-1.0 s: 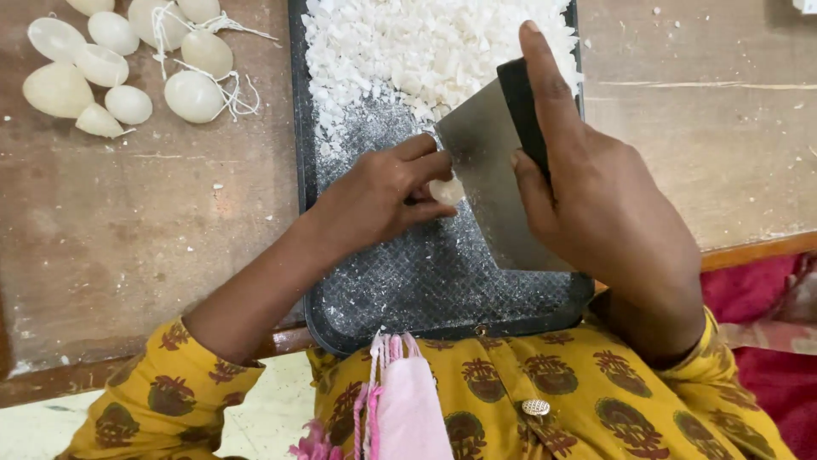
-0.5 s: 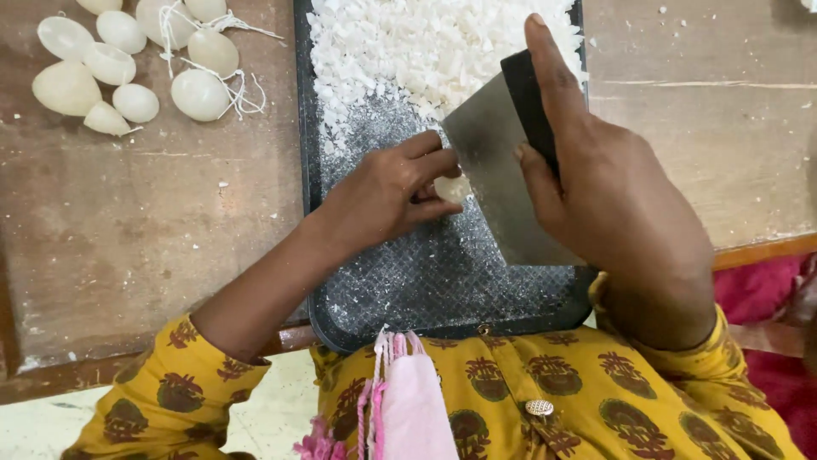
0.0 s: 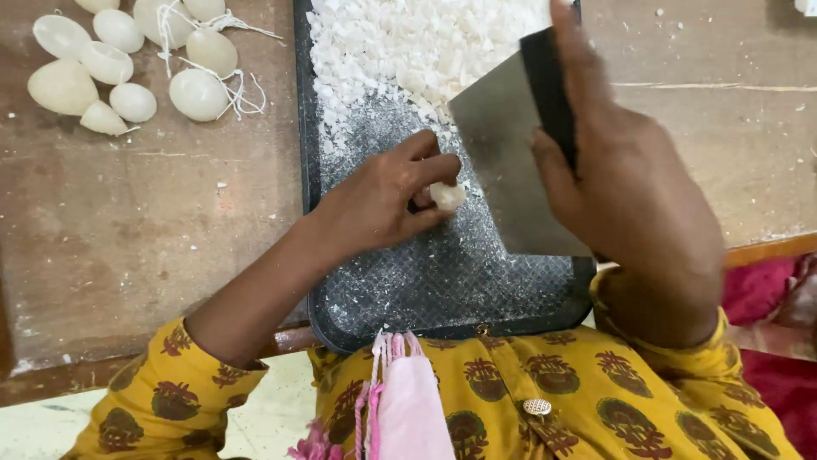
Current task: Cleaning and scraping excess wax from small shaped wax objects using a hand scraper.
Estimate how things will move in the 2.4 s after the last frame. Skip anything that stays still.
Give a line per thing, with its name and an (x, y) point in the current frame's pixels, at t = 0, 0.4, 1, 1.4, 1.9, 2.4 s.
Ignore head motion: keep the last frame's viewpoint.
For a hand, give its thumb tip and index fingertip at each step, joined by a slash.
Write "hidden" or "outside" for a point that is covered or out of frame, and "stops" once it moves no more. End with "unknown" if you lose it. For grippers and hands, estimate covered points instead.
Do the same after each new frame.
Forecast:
metal scraper with black handle: (517, 144) (504, 154) (531, 149) (507, 163) (518, 153) (537, 140)
right hand: (539, 142)/(573, 12) (528, 143)/(565, 19) (546, 149)/(597, 3) (536, 155)/(578, 18) (542, 146)/(595, 8) (554, 142)/outside

